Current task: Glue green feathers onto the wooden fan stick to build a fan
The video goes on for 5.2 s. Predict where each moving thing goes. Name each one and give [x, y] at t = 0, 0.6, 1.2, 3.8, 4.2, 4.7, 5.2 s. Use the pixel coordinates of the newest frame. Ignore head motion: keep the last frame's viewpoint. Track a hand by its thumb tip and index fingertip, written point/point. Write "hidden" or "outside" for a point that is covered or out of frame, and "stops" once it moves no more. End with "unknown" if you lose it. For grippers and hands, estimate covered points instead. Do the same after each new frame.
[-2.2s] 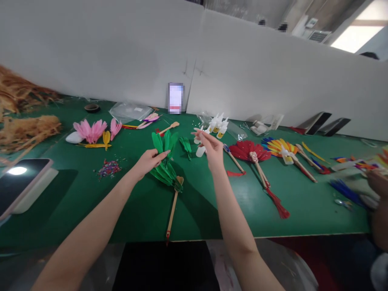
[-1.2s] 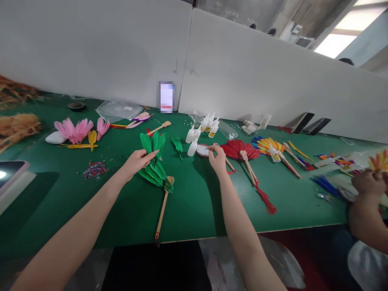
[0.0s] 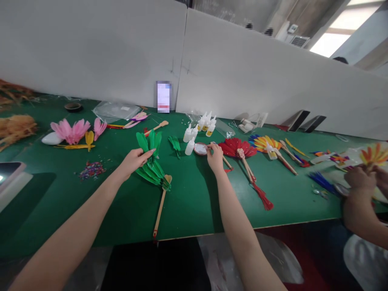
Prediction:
green feathers: [145, 143] [145, 143] [145, 143] hidden [137, 147] stops
right hand: [207, 148]/[205, 148] [208, 151]/[204, 149] [206, 151]/[202, 148] [172, 162]/[176, 166] [169, 142]/[179, 113] [171, 139]/[188, 108] [164, 141]/[176, 114]

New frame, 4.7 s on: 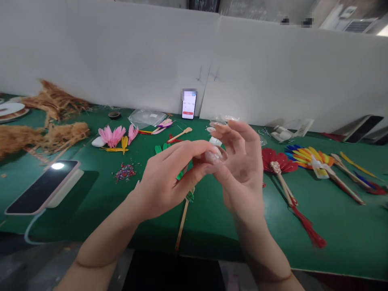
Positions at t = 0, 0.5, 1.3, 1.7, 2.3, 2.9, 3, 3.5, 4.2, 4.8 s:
left hand: [209, 164]/[215, 154] [207, 166]/[212, 159] [205, 169]/[204, 166] [197, 156]/[198, 171] [197, 158]/[190, 172] [191, 154]/[191, 158] [197, 162]/[197, 163] [198, 167]/[186, 177] [202, 171]/[198, 175] [200, 200]/[188, 212]
right hand: [210, 159]/[230, 125] [202, 161]/[216, 131] [198, 165]/[211, 134] [196, 165]/[208, 135] [193, 165]/[209, 136] [196, 166]/[212, 135] [196, 165]/[213, 135] [195, 171]/[206, 137] [200, 172]/[218, 130] [195, 201]/[210, 134]

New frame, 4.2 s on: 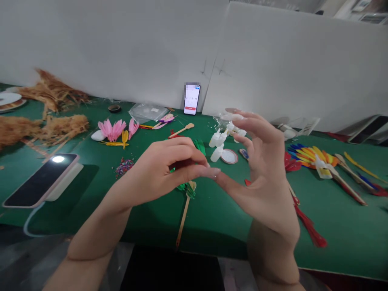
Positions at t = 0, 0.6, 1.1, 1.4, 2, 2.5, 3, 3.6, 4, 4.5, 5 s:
left hand: [209, 168]/[203, 172] [206, 199]/[193, 212] [205, 178]/[197, 185] [204, 193]/[209, 183] [217, 187]/[250, 166] [226, 190]/[252, 153] [227, 192]/[269, 172] [236, 194]/[264, 163] [210, 171]/[236, 140] [218, 156]/[209, 166] [207, 158]/[200, 168]
right hand: [207, 170]/[232, 123] [201, 199]/[224, 127] [193, 199]/[213, 122] [205, 180]/[235, 114] [232, 164]/[290, 99] [236, 160]/[296, 97] [242, 160]/[289, 106] [237, 157]/[286, 115] [233, 154]/[287, 108] [206, 163]/[275, 114] [204, 162]/[236, 128]

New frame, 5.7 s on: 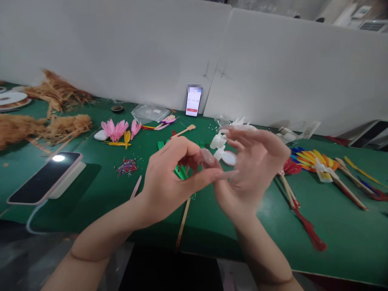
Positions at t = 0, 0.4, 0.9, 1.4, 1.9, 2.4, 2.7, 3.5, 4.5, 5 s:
left hand: [225, 166]/[202, 168] [202, 156]/[204, 160] [236, 191]/[240, 156] [227, 181]/[246, 171] [240, 187]/[226, 190] [232, 162]/[215, 180] [229, 178]/[219, 182] [230, 186]/[223, 193] [133, 152]/[131, 166] [128, 158]/[122, 169]
right hand: [213, 158]/[245, 134] [213, 152]/[228, 146] [236, 149]/[294, 120] [234, 168]/[275, 115] [212, 188]/[245, 122] [214, 177]/[244, 127] [213, 177]/[251, 122] [214, 179]/[255, 120] [201, 159]/[195, 153] [169, 152]/[178, 151]

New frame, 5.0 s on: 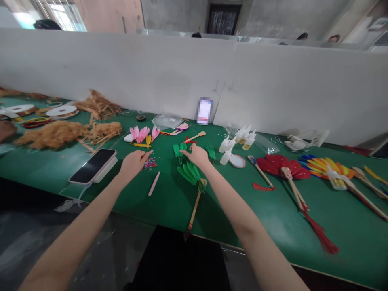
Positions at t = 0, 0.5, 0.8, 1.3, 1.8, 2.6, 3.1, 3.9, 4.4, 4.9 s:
green feathers: [178, 150] [184, 144] [189, 140] [193, 139] [185, 142] [179, 138] [185, 138] [181, 142] [182, 139] [185, 142]
small bunch of green feathers: [183, 148] [189, 143] [194, 140] [206, 140] [214, 145] [201, 138] stops
left hand: [152, 154]/[146, 164] [151, 160]/[146, 162] [182, 148]/[181, 146] [195, 140]/[193, 148] [188, 141]/[184, 149] [181, 135]/[182, 137] [188, 141]/[189, 140] [183, 141]/[182, 144] [185, 139]/[187, 135] [184, 137]/[189, 138]

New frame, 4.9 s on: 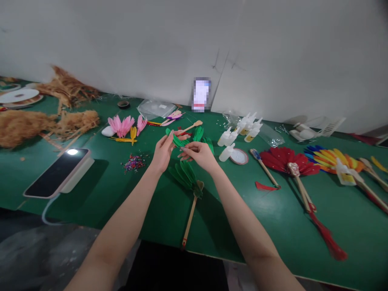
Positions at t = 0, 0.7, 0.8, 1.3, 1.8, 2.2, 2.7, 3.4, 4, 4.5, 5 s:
green feathers: [175, 139] [177, 139] [176, 140] [176, 137] [177, 136] [170, 136] [168, 134] [176, 136] [182, 129] [209, 102] [203, 107]
left hand: [174, 133]/[181, 132] [178, 140]/[180, 133] [178, 141]/[181, 135] [178, 140]/[178, 136] [180, 140]/[180, 138] [176, 137]/[175, 135] [174, 136]/[173, 133] [184, 140]/[182, 138] [189, 132]/[187, 132] [219, 108]/[217, 105] [213, 119]/[219, 116]
right hand: [180, 147]/[183, 151] [184, 145]/[185, 148] [185, 146]/[184, 148] [187, 148]/[183, 150] [186, 153]/[183, 153] [193, 144]/[191, 146] [197, 143]/[197, 135] [186, 154]/[183, 156] [191, 147]/[187, 151] [204, 134]/[200, 139] [208, 135]/[204, 136]

